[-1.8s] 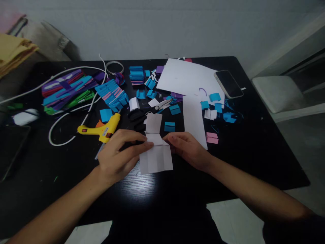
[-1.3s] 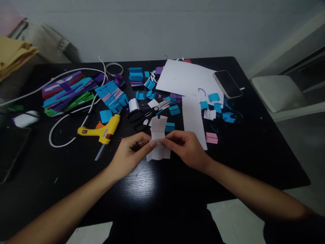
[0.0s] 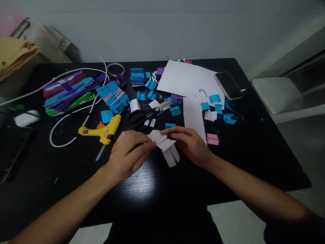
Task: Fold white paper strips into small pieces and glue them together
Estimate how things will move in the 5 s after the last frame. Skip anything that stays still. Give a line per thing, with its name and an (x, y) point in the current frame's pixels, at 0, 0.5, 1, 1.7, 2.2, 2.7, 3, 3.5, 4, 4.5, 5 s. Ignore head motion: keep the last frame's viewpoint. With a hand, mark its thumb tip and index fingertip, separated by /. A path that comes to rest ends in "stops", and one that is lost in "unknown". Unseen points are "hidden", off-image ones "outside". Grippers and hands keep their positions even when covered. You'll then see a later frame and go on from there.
folded white paper piece: (165, 146) (159, 142) (159, 148) (161, 151) (159, 155) (158, 155) (166, 134) (163, 141) (159, 147) (158, 146) (159, 150)
left hand: (151, 147)/(159, 146) (150, 140)/(148, 123) (156, 143)/(153, 141) (149, 142)/(156, 144) (159, 147)/(157, 148) (151, 138)/(150, 148) (156, 146)/(157, 138) (156, 146)/(155, 146) (156, 145)/(156, 143) (151, 143)/(154, 143) (154, 148)/(156, 144)
right hand: (170, 133)/(162, 133) (162, 145)/(163, 138) (163, 144)/(163, 140) (165, 139)/(161, 143) (159, 155)/(161, 152) (158, 158)/(160, 155) (164, 143)/(166, 132) (158, 156)/(160, 142) (162, 145)/(161, 143) (170, 138)/(162, 139) (160, 146)/(159, 147)

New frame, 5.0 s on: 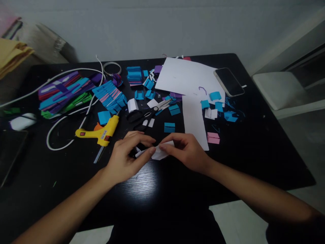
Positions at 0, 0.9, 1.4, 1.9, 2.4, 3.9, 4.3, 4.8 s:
folded white paper piece: (158, 151) (157, 144) (160, 153) (158, 155) (157, 152) (160, 145) stops
left hand: (153, 149)/(155, 145) (157, 147)/(154, 145) (154, 147)/(156, 145) (148, 150)/(160, 149) (151, 145)/(156, 139) (158, 145)/(157, 147) (156, 148)/(153, 144) (154, 147)/(156, 142)
right hand: (159, 147)/(158, 147) (158, 149)/(161, 145) (160, 147)/(161, 144) (160, 149)/(158, 140) (161, 146)/(159, 141) (159, 147)/(162, 141) (160, 145)/(159, 141) (159, 146)/(158, 139)

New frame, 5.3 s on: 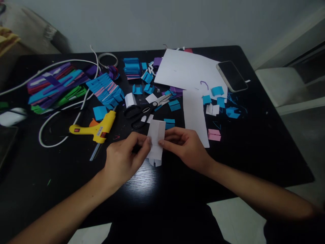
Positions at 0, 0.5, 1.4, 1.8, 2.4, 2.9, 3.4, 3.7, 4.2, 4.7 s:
folded white paper piece: (156, 142) (158, 140) (158, 140) (160, 143) (162, 142) (162, 142) (160, 149) (158, 149) stops
left hand: (150, 141)/(148, 143) (150, 143)/(150, 141) (151, 145)/(156, 140) (154, 146)/(159, 143) (158, 144)/(155, 145) (158, 144)/(157, 150) (158, 144)/(155, 146) (156, 141)/(151, 146) (151, 137)/(149, 139) (150, 137)/(149, 144)
right hand: (156, 145)/(156, 136) (157, 144)/(159, 137) (159, 142)/(158, 136) (159, 143)/(159, 136) (159, 143)/(162, 134) (159, 144)/(162, 135) (156, 151)/(157, 138) (155, 154)/(157, 139) (156, 156)/(157, 141) (155, 155)/(156, 143)

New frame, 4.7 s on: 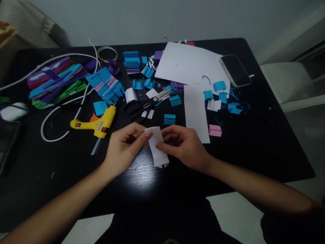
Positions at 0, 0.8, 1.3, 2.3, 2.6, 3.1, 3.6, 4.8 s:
folded white paper piece: (158, 146) (159, 148) (159, 142) (158, 138) (158, 139) (161, 145) (155, 148) (157, 143)
left hand: (150, 132)/(149, 138) (149, 131)/(149, 143) (156, 138)/(150, 145) (158, 137)/(156, 135) (157, 137)/(154, 132) (155, 139)/(159, 137) (148, 140)/(158, 141) (157, 142)/(154, 137)
right hand: (155, 150)/(156, 138) (155, 151)/(158, 138) (156, 145)/(159, 134) (157, 138)/(160, 135) (158, 137)/(160, 133) (160, 138)/(160, 135) stops

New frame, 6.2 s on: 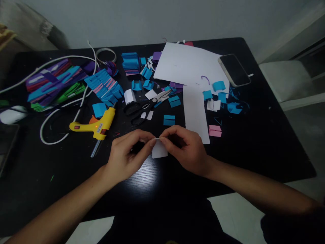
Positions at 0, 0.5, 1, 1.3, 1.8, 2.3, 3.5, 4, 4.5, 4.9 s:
folded white paper piece: (159, 148) (158, 149) (155, 145) (156, 143) (158, 143) (158, 143) (155, 148) (150, 143) (157, 139) (153, 137)
left hand: (154, 142)/(155, 141) (153, 143)/(155, 143) (151, 137)/(152, 139) (150, 134)/(152, 135) (154, 138)/(154, 137) (152, 137)/(151, 138) (155, 139)/(155, 140) (150, 131)/(150, 132) (150, 135)/(157, 127) (141, 124)/(148, 130)
right hand: (160, 141)/(160, 140) (159, 143)/(158, 142) (160, 140)/(158, 137) (160, 141)/(159, 138) (160, 140)/(159, 139) (160, 139)/(159, 138) (155, 148)/(158, 138) (160, 149)/(155, 134) (159, 141)/(161, 129) (158, 145)/(160, 131)

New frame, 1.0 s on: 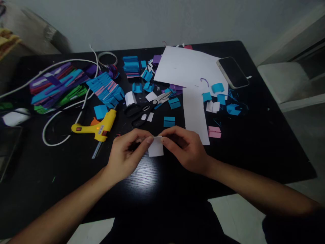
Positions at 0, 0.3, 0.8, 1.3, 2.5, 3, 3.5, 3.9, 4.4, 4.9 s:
folded white paper piece: (155, 146) (156, 144) (158, 145) (159, 145) (156, 150) (150, 144) (157, 140) (154, 139) (148, 135) (151, 139)
left hand: (152, 139)/(153, 140) (150, 136)/(152, 136) (154, 140)/(155, 139) (153, 138)/(152, 139) (155, 140)/(156, 141) (151, 132)/(150, 133) (151, 136)/(157, 128) (142, 126)/(149, 132) (146, 129)/(147, 132) (149, 132)/(149, 131)
right hand: (161, 141)/(158, 139) (160, 143)/(159, 139) (160, 141)/(159, 141) (161, 140)/(160, 140) (155, 149)/(158, 139) (161, 151)/(156, 136) (159, 142)/(161, 130) (159, 147)/(160, 133) (162, 146)/(157, 144) (156, 147)/(158, 141)

